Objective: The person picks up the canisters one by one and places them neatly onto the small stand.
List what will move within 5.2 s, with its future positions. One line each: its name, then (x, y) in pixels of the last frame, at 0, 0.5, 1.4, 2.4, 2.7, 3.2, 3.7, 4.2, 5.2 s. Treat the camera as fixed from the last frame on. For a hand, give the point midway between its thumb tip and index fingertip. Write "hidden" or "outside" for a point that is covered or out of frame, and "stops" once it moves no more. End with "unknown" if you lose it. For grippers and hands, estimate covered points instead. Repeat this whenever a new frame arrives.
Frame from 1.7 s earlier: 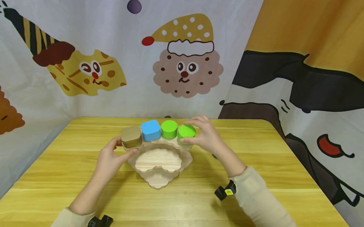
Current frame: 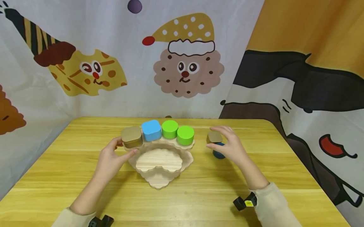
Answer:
dark blue round canister: (220, 151) (220, 151) (220, 151) (220, 152) (221, 151) (219, 150) (215, 151) (209, 154) (178, 167)
right hand: (209, 137) (216, 142) (222, 147) (222, 149) (222, 149) (221, 148) (218, 149) (210, 153) (179, 166)

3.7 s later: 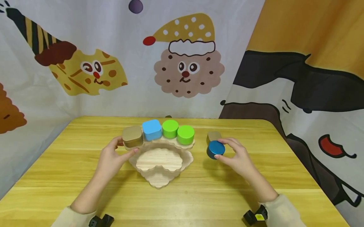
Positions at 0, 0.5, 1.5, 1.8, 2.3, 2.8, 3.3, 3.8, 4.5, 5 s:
dark blue round canister: (216, 150) (209, 153) (179, 166) (170, 167) (158, 161) (151, 159) (148, 158) stops
right hand: (218, 148) (210, 152) (179, 165) (169, 166) (157, 161) (150, 158) (147, 157) (145, 157) (146, 158) (161, 166)

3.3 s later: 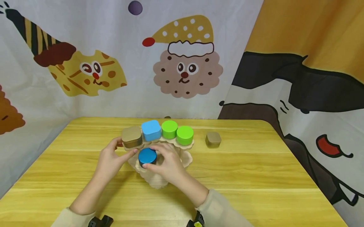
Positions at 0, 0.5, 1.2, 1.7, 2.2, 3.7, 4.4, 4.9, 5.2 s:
right hand: (146, 157) (144, 157) (145, 158) (160, 166) (183, 166) (215, 137) stops

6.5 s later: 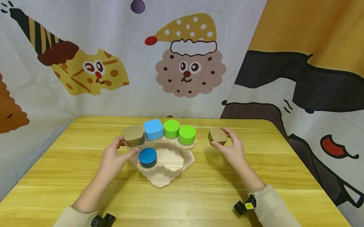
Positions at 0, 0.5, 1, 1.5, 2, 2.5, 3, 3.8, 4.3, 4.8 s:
gold square canister: (218, 137) (217, 136) (211, 140) (200, 148) (187, 156) (178, 159) (173, 159) (170, 159) stops
right hand: (218, 135) (217, 134) (211, 138) (199, 148) (186, 157) (177, 158) (172, 158) (168, 158) stops

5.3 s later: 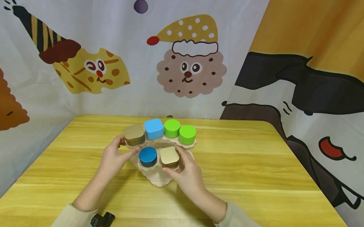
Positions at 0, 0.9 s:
right hand: (170, 157) (199, 164)

